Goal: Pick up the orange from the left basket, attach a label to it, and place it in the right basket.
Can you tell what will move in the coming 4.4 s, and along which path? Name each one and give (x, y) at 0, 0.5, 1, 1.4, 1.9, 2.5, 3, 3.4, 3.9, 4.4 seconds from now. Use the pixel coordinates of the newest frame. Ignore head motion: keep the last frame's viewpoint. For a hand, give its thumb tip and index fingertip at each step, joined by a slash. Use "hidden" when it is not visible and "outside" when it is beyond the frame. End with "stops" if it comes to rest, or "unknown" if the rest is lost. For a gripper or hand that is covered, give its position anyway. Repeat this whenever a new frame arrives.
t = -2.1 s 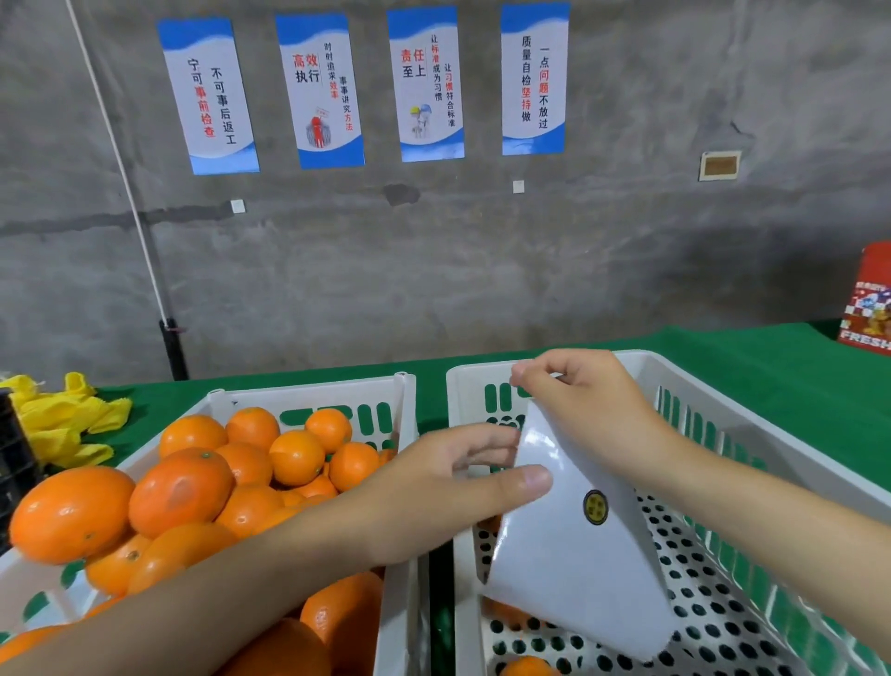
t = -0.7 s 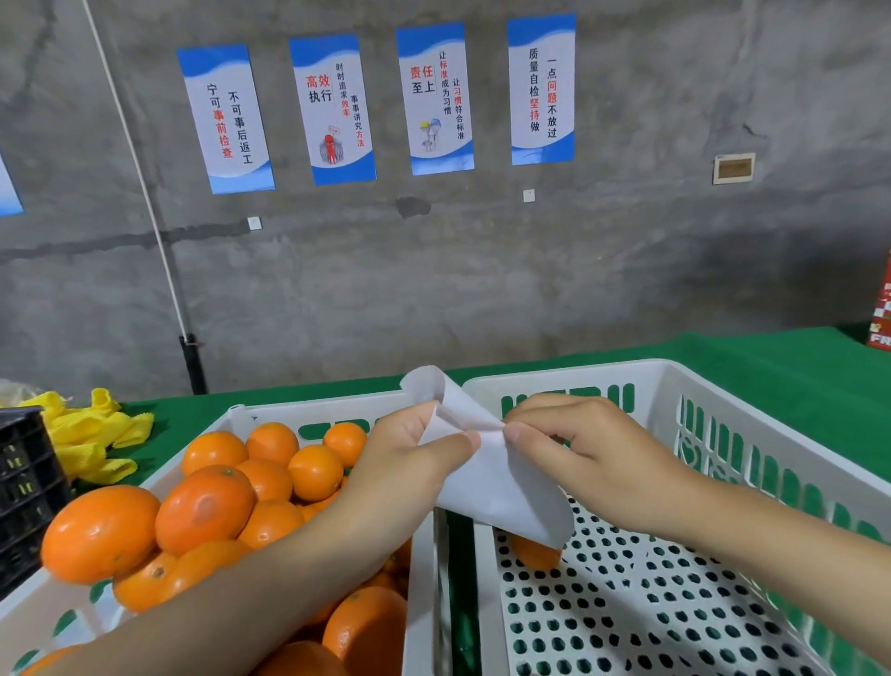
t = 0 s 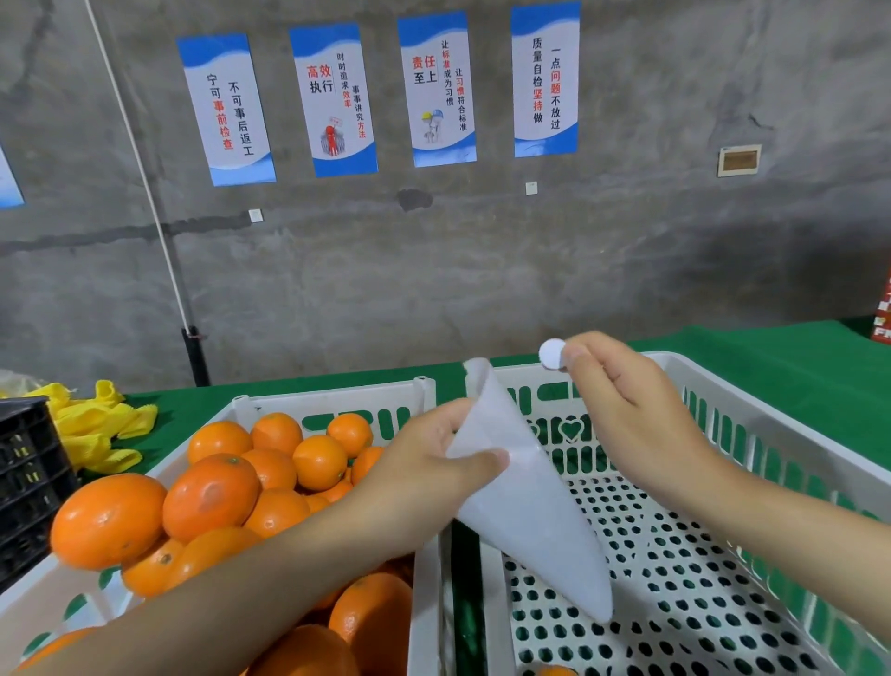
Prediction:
white label backing sheet: (529, 495) (583, 573) (653, 574) (658, 577) (676, 561) (661, 533) (639, 514) (654, 539) (669, 544) (646, 541)
orange: hidden hidden hidden hidden (393, 487) (474, 403) (498, 453) (497, 458) (495, 458) (508, 458)
round holographic sticker: (554, 354) (492, 403) (489, 436) (492, 449) (529, 425) (538, 390) (517, 416) (511, 431) stops
left hand: (495, 447)/(510, 427) (554, 510)/(520, 535) (381, 479)/(384, 469) (406, 539)/(413, 493) (412, 486)/(381, 483) (489, 432)/(467, 372) (529, 502)/(514, 395) (531, 494)/(514, 409) (531, 493)/(510, 413) (539, 490)/(518, 411)
right hand: (569, 349)/(560, 382) (528, 394)/(520, 425) (516, 420)/(511, 442) (509, 433)/(502, 454) (537, 413)/(531, 435) (549, 385)/(542, 404) (525, 428)/(520, 431) (514, 450)/(502, 450) (524, 454)/(516, 477) (539, 406)/(529, 433)

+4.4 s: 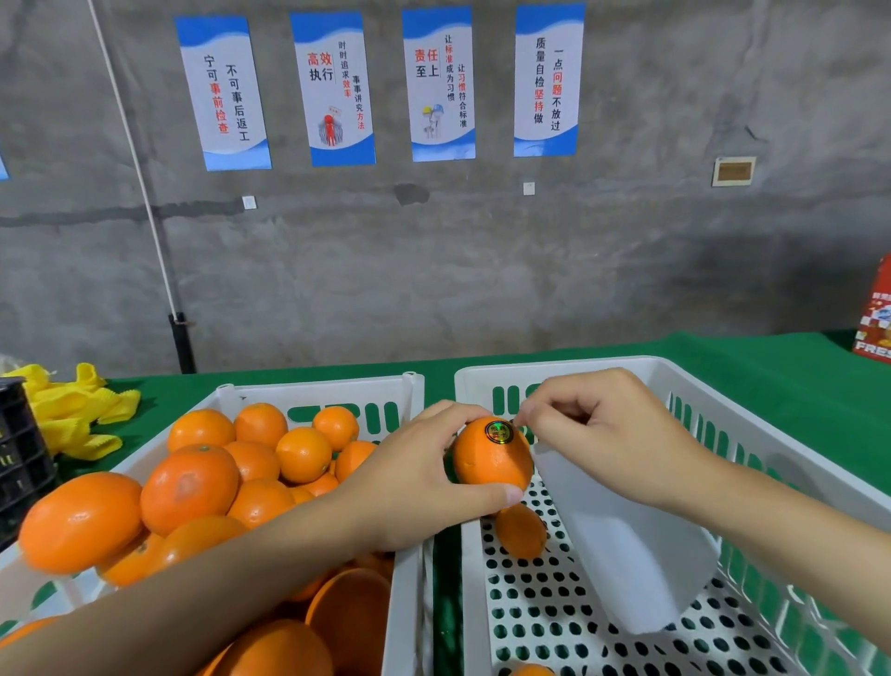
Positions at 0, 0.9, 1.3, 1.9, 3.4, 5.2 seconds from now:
white label backing sheet: (626, 544) (595, 570) (534, 453) (513, 420) (517, 463) (561, 523)
orange: (493, 457) (600, 628) stops
round holographic sticker: (498, 432) (578, 575) (622, 655) stops
round holographic sticker: hidden hidden hidden (503, 350) hidden (488, 452)
left hand: (523, 490)/(506, 411) (538, 493)/(537, 494) (469, 408)/(486, 416) (426, 424)/(462, 400) (492, 410)/(527, 414) (365, 518)/(325, 507)
right hand: (527, 406)/(516, 433) (506, 399)/(497, 411) (549, 363)/(545, 331) (537, 354)/(514, 389) (508, 421)/(491, 413) (497, 445)/(486, 463)

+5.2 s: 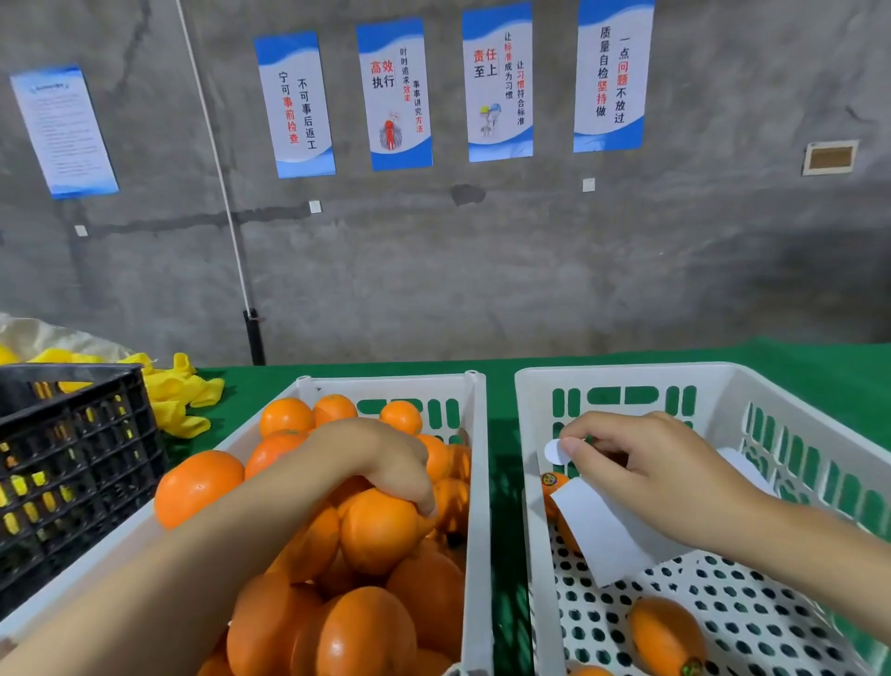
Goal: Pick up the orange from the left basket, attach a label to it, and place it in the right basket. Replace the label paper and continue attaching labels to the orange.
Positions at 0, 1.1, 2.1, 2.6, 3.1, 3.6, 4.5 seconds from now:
white label backing sheet: (633, 527) (660, 483) (676, 541) (670, 508) (657, 527) (644, 506) (709, 589)
orange: hidden (549, 440) (549, 419) (588, 472) (628, 571) (628, 571) hidden
round holographic sticker: (557, 452) (590, 408) (560, 408) (584, 447) hidden hidden hidden
left hand: (432, 507)/(395, 494) (582, 471)/(549, 398) (576, 442)/(546, 377) (606, 486)/(587, 434) (579, 506)/(623, 496) (591, 461)/(597, 483) (628, 435)/(636, 502)
right hand: (567, 445)/(555, 462) (595, 403)/(599, 409) (588, 440)/(548, 409) (622, 372)/(667, 430) (580, 404)/(662, 451) (601, 367)/(645, 433) (730, 529)/(775, 567)

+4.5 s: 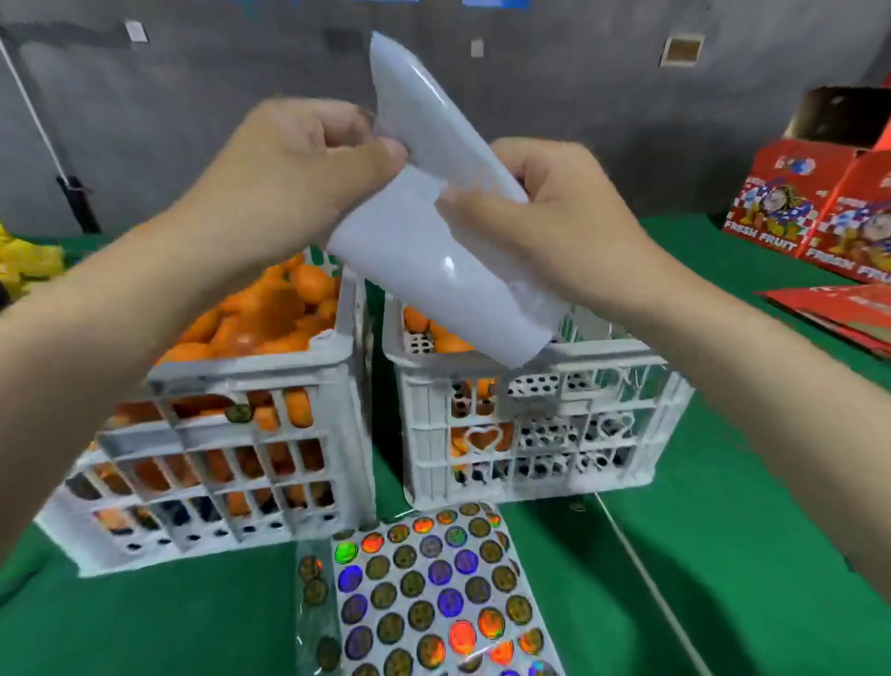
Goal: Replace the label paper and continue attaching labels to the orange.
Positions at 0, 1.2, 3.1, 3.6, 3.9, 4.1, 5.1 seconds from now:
white label backing sheet: (443, 230) (504, 545) (593, 503) (818, 456) (785, 470) (787, 442) hidden
sheet of holographic stickers: (425, 592) (425, 592) (497, 541) (582, 493) (642, 460) (686, 435) (405, 202)
round holographic sticker: hidden hidden hidden hidden hidden (598, 392) (350, 148)
left hand: (404, 147)/(406, 182) (458, 675)/(461, 579) (489, 507)/(508, 505) unknown
right hand: (450, 194)/(474, 221) (514, 537)/(518, 532) (614, 534)/(610, 507) (775, 472)/(764, 479) (767, 464)/(803, 434) (759, 421)/(767, 397) (393, 132)/(409, 160)

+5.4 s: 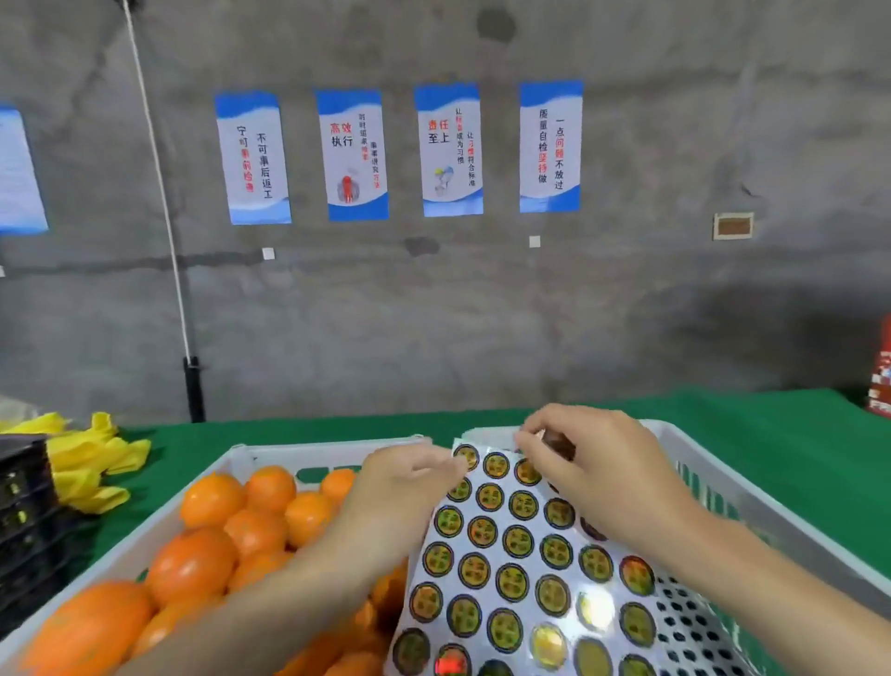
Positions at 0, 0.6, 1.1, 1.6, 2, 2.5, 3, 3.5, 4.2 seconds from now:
sheet of holographic stickers: (526, 571) (541, 592) (525, 540) (532, 610) (531, 614) (554, 608) (614, 662) (605, 670) (604, 616)
orange: (312, 517) (312, 517) (312, 517) (312, 517) (312, 517) (312, 517) (311, 521) (311, 525) (447, 512)
round holographic sticker: (465, 457) (491, 455) (465, 475) (472, 502) (478, 524) (501, 466) (480, 534) (468, 560) (495, 486)
left hand: (461, 450)/(476, 485) (479, 482)/(500, 495) (475, 512)/(496, 510) (479, 534)/(503, 548) (478, 536)/(492, 551) (496, 548)/(515, 551) (353, 526)/(335, 529) (317, 544)/(311, 477) (481, 520)/(454, 487)
right hand: (514, 432)/(514, 441) (507, 447)/(487, 438) (483, 501)/(478, 490) (476, 527)/(464, 509) (488, 520)/(460, 517) (511, 456)/(506, 485) (487, 512)/(490, 531) (475, 536)/(472, 552) (502, 471)/(501, 447)

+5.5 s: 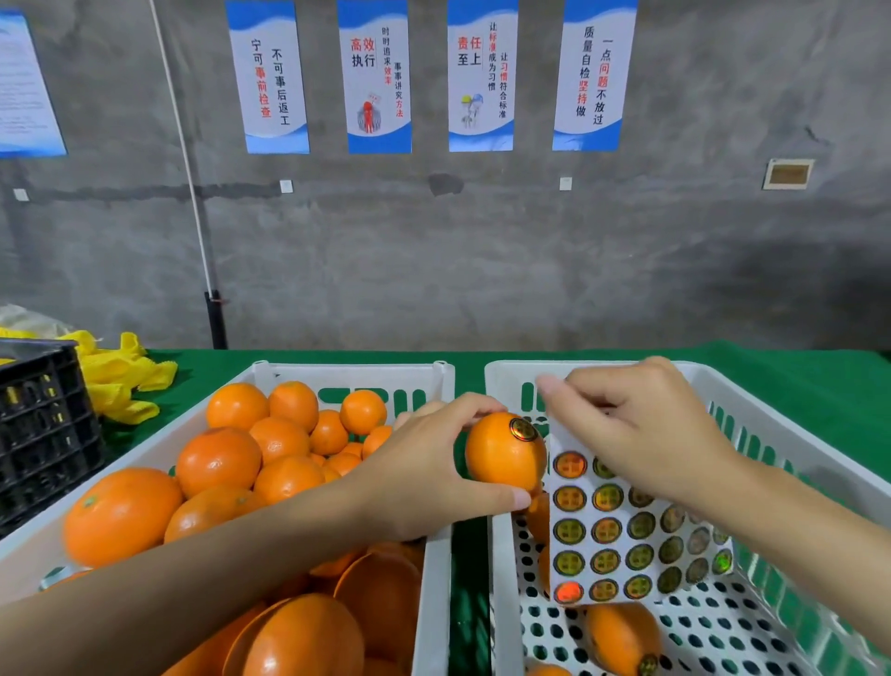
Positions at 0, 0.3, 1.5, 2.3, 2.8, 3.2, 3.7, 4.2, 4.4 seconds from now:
sheet of holographic stickers: (626, 523) (661, 530) (551, 493) (550, 515) (536, 510) (551, 505) (560, 498) (582, 550) (613, 572)
orange: (505, 453) (536, 483) (607, 653) (607, 653) (607, 653) (607, 653) (607, 653) (607, 653) hidden
round holographic sticker: (522, 429) (568, 480) (572, 650) (572, 650) (572, 650) (572, 650) (572, 650) hidden hidden
round holographic sticker: hidden (592, 448) (501, 421) (509, 447) (518, 449) (513, 421) (513, 405) (518, 388) (519, 384)
left hand: (532, 498)/(516, 408) (545, 532)/(563, 426) (503, 396)/(524, 428) (495, 440)/(488, 471) (505, 443)/(497, 467) (500, 441)/(522, 444) (486, 393)/(506, 426) (524, 439)/(529, 483) (532, 442)/(536, 479)
right hand: (542, 373)/(597, 433) (585, 329)/(599, 398) (524, 389)/(522, 351) (514, 437)/(494, 428) (505, 446)/(506, 425) (513, 424)/(503, 409) (519, 402)/(522, 409) (538, 378)/(527, 396) (533, 385)/(528, 395)

